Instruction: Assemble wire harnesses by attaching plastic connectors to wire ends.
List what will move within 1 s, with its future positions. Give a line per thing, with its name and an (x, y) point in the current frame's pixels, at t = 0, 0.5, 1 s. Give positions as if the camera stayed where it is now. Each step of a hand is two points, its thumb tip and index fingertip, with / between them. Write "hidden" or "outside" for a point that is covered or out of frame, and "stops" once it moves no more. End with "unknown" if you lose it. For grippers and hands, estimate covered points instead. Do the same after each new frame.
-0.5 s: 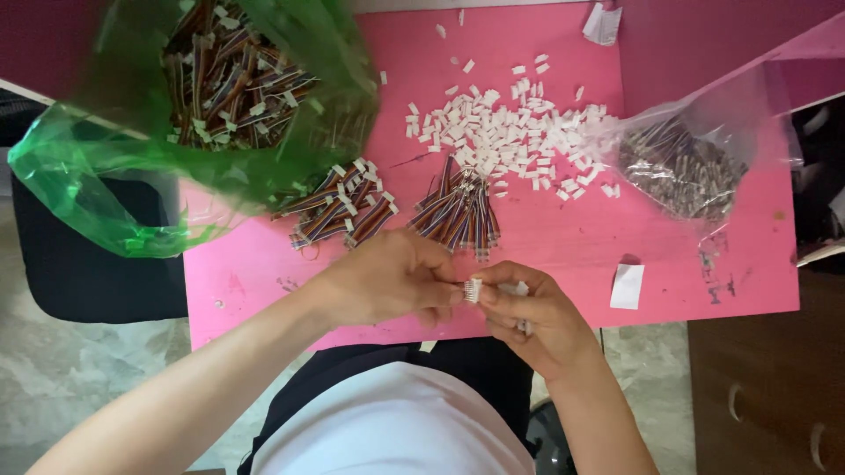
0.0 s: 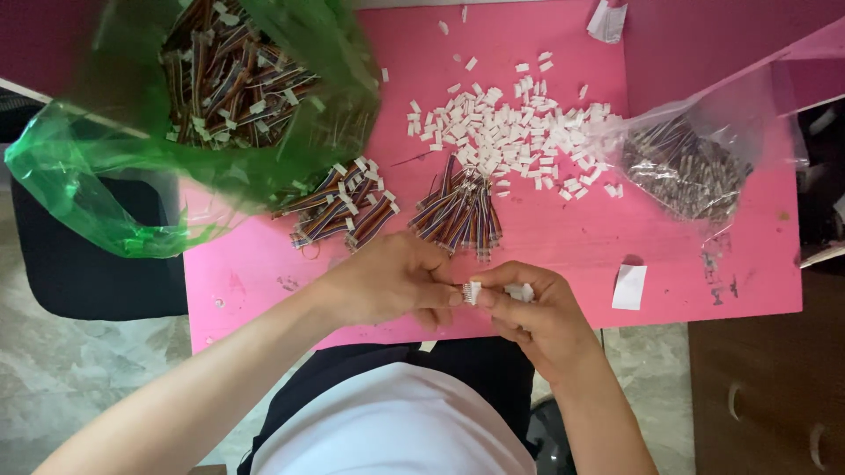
left hand: (457, 299)/(446, 304) (455, 297)/(445, 305) (439, 292)/(435, 302)
right hand: (488, 300)/(481, 285) (477, 294)/(472, 283) (473, 293)/(469, 275)

